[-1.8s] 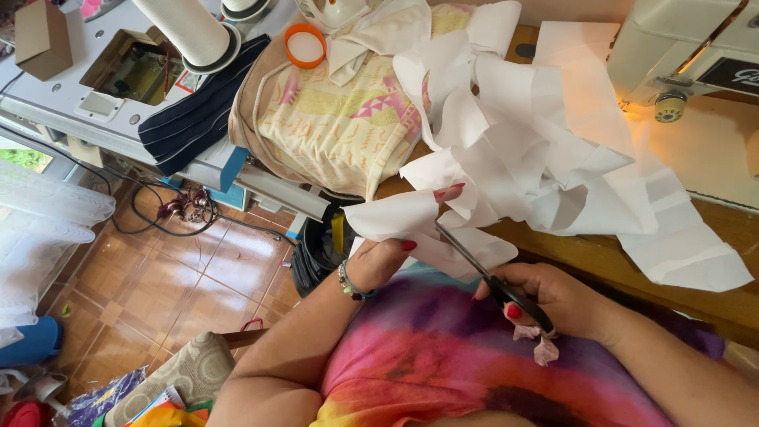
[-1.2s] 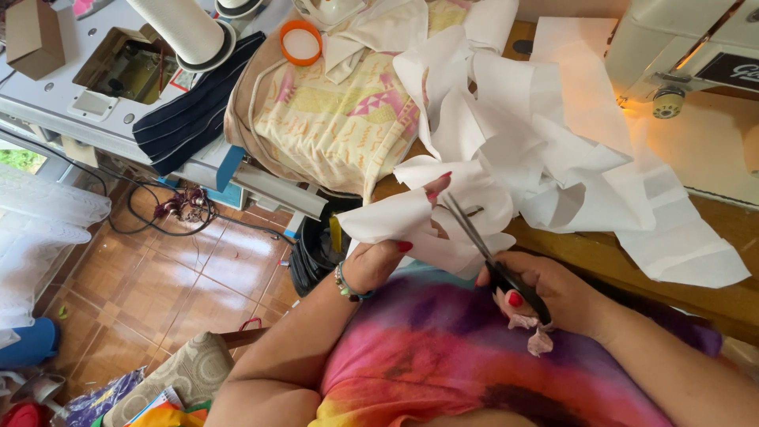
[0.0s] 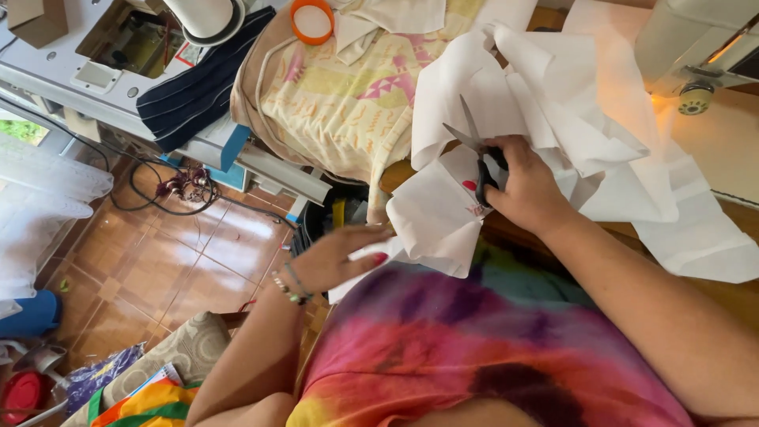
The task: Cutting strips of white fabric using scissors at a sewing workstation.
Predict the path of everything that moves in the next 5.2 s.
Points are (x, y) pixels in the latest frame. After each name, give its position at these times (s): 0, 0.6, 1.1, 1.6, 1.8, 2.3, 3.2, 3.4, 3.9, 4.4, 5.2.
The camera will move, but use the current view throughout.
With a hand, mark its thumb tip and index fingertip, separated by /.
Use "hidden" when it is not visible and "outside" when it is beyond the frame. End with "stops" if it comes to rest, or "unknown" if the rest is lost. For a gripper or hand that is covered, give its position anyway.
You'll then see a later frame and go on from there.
black-handled scissors: (482, 151) (528, 147) (510, 247) (498, 238) (493, 233) (554, 188) (583, 166) (580, 174) (577, 173) (577, 173) (467, 231)
long white fabric strip: (522, 125) (536, 124) (527, 141) (528, 138) (529, 138) (515, 141) (521, 137) (525, 134) (537, 133) (528, 147) (518, 151)
left hand: (383, 257)/(395, 238) (461, 212)/(471, 203) (389, 197)/(441, 154) (389, 199)/(447, 163) (394, 201)/(453, 169) (366, 222)/(397, 199) (542, 234)/(486, 186) (537, 187)/(499, 182) (534, 193)/(523, 154) (473, 248)/(502, 240) (478, 250)/(466, 255)
right hand: (486, 184)/(489, 140) (500, 180)/(510, 145) (520, 279)/(500, 271) (509, 278)/(487, 249) (505, 272)/(487, 243) (519, 234)/(520, 193) (538, 199)/(546, 160) (534, 208)/(543, 163) (536, 208)/(537, 170) (538, 207)/(540, 165) (504, 246)/(491, 257)

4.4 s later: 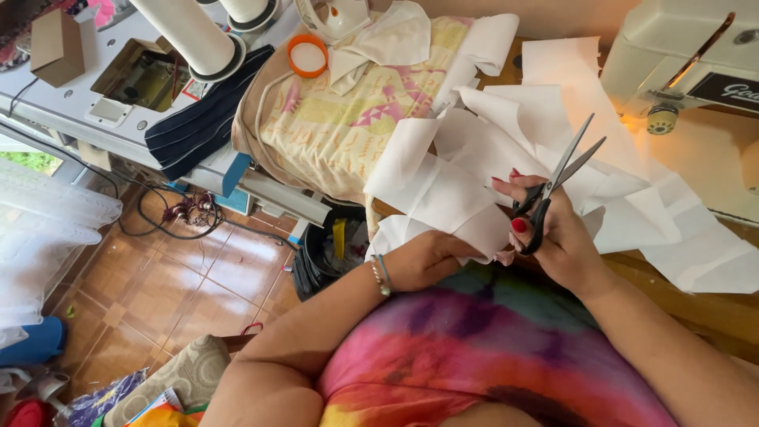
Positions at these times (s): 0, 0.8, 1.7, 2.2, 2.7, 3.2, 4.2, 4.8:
black-handled scissors: (548, 190) (453, 248) (435, 238) (434, 251) (476, 221) (450, 219) (470, 260) (466, 247)
long white fabric strip: (504, 166) (500, 170) (508, 162) (510, 173) (508, 178) (500, 176) (499, 182) (514, 187)
left hand: (459, 264)/(486, 255) (467, 266)/(457, 271) (485, 275)/(484, 273) (475, 280)/(481, 268) (405, 209)/(404, 199) (392, 219)/(403, 210) (373, 236)/(391, 220) (396, 244)/(417, 236)
right hand: (514, 223)/(515, 184) (489, 261)/(476, 273) (453, 255)/(447, 266) (446, 276)/(447, 272) (493, 242)/(491, 252) (467, 208)/(478, 253) (487, 287)/(483, 292) (478, 290)/(461, 278)

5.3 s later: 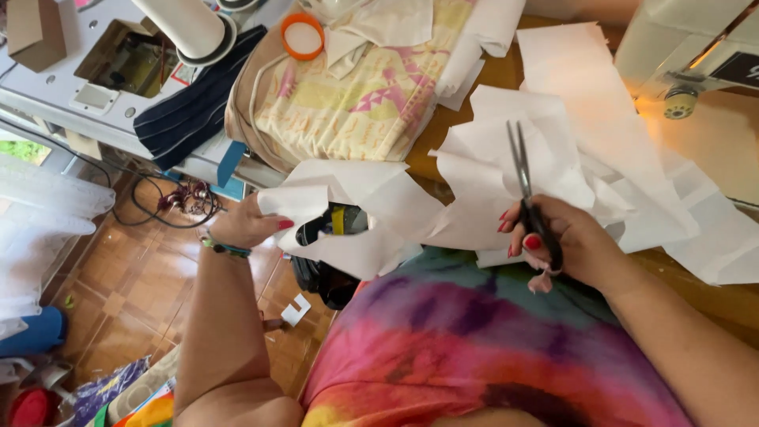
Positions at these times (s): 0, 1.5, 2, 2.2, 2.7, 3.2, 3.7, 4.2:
black-handled scissors: (527, 199) outside outside outside outside (572, 176) (524, 226) (512, 190)
long white fabric strip: (504, 184) hidden hidden hidden (523, 165) (513, 160) (511, 158) (544, 155)
right hand: (517, 244)/(508, 216) outside outside outside outside (567, 233)/(547, 197) (523, 272)/(501, 251) (536, 221)/(491, 231)

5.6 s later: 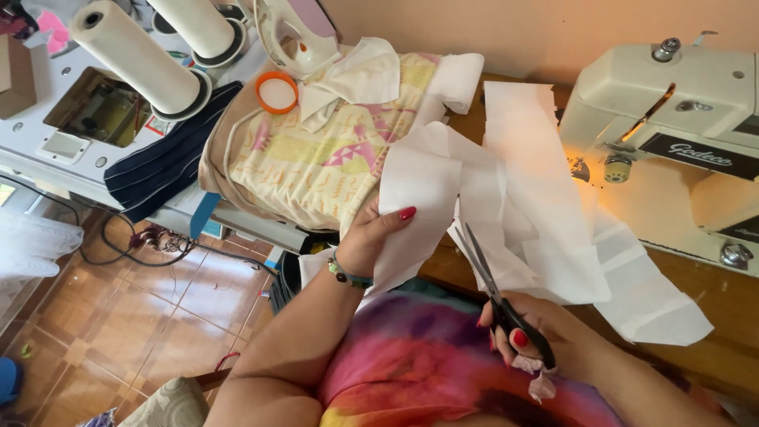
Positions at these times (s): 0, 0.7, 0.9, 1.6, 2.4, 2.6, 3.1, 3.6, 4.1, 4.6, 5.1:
black-handled scissors: (495, 294) (476, 270) (475, 267) (581, 292) outside outside outside (696, 113) (471, 243) (464, 265) (461, 260)
long white fabric strip: (492, 213) (486, 208) (483, 211) (467, 221) (473, 211) (462, 216) (462, 220) (475, 213) (470, 203) (479, 202) (479, 203)
left hand: (410, 214)/(424, 188) (419, 238)/(428, 222) (421, 241)/(428, 226) (329, 225)/(303, 201) (410, 231)/(415, 210) (407, 243)/(418, 241) (408, 243)/(409, 243) (423, 213)/(422, 210) (401, 207)/(406, 201) (398, 217)/(406, 204) (397, 227)/(403, 210)
right hand: (515, 328)/(486, 324) (478, 317)/(465, 304) (476, 315)/(466, 301) (522, 315)/(521, 278) (732, 104)/outside outside outside (625, 140)/(627, 115) (459, 284)/(446, 253) (479, 289)/(461, 297) (468, 285)/(461, 293)

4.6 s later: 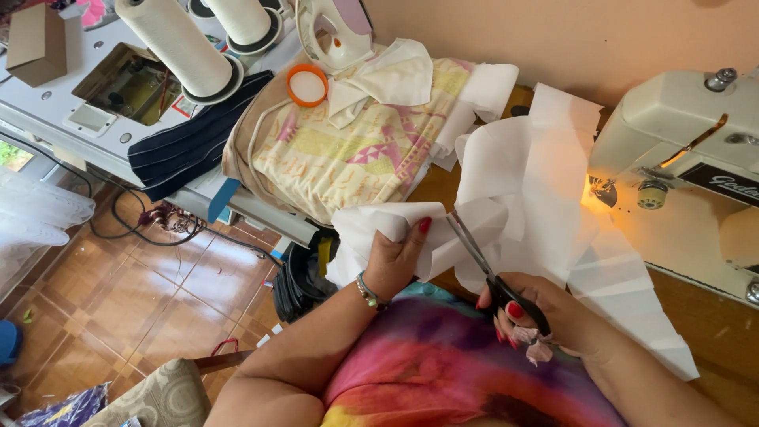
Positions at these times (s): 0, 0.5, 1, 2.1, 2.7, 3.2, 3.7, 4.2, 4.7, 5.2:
black-handled scissors: (491, 276) (486, 271) (509, 266) (503, 250) (467, 271) (463, 270) (465, 259) (521, 242) (519, 252) (514, 267)
long white fabric strip: (504, 213) (504, 214) (494, 234) (489, 232) (494, 229) (497, 227) (499, 232) (498, 240) (503, 246) (507, 250)
left hand: (425, 221)/(433, 209) (423, 231)/(430, 215) (366, 260)/(355, 259) (394, 177)/(407, 168) (402, 176)/(423, 160) (396, 178)/(416, 148) (399, 187)/(419, 156) (353, 204)/(344, 183) (474, 218)/(469, 193) (479, 224)/(477, 223)
right hand: (507, 303)/(483, 308) (493, 297)/(482, 304) (500, 314)/(495, 289) (494, 297)/(490, 272) (469, 291)/(469, 303) (467, 302)/(461, 297) (467, 288)/(460, 292) (517, 263)/(512, 269) (520, 255)/(508, 278) (514, 277)/(506, 289)

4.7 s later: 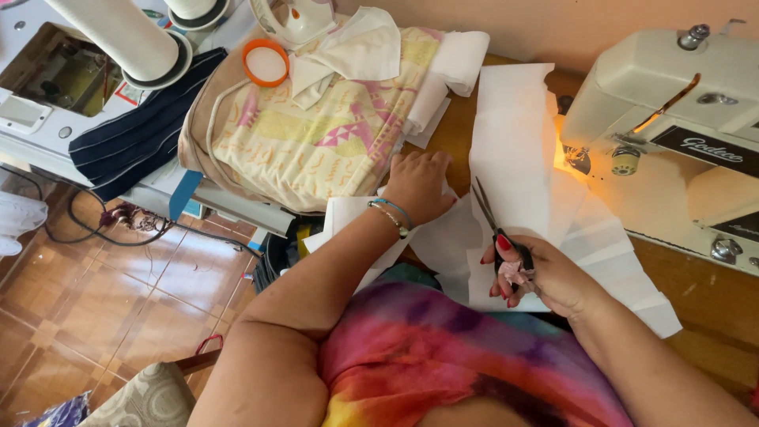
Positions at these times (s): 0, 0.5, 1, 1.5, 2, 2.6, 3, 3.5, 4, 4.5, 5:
black-handled scissors: (496, 231) (492, 247) (481, 239) (584, 199) (545, 232) (532, 261) (526, 218) (547, 218) (579, 218) (515, 217) (493, 230)
long white fabric strip: (480, 225) (484, 231) (499, 226) (482, 217) (484, 208) (490, 187) (492, 178) (488, 173) (487, 200) (495, 190) (491, 195)
left hand: (450, 199)/(444, 173) (455, 206)/(453, 205) (455, 218)/(456, 214) (322, 224)/(314, 223) (447, 195)/(434, 174) (449, 184)/(447, 169) (457, 192)/(456, 175) (431, 183)/(432, 165) (265, 173)/(247, 150) (450, 197)/(431, 172) (453, 189)/(444, 182)
right hand: (497, 235)/(486, 259) (493, 258)/(485, 269) (482, 263)/(480, 270) (565, 232)/(554, 226) (549, 250)/(526, 254) (554, 280)/(510, 288) (545, 229)/(504, 262) (545, 259)/(520, 241) (574, 235)/(552, 236) (517, 247)/(502, 240) (498, 249)/(488, 265)

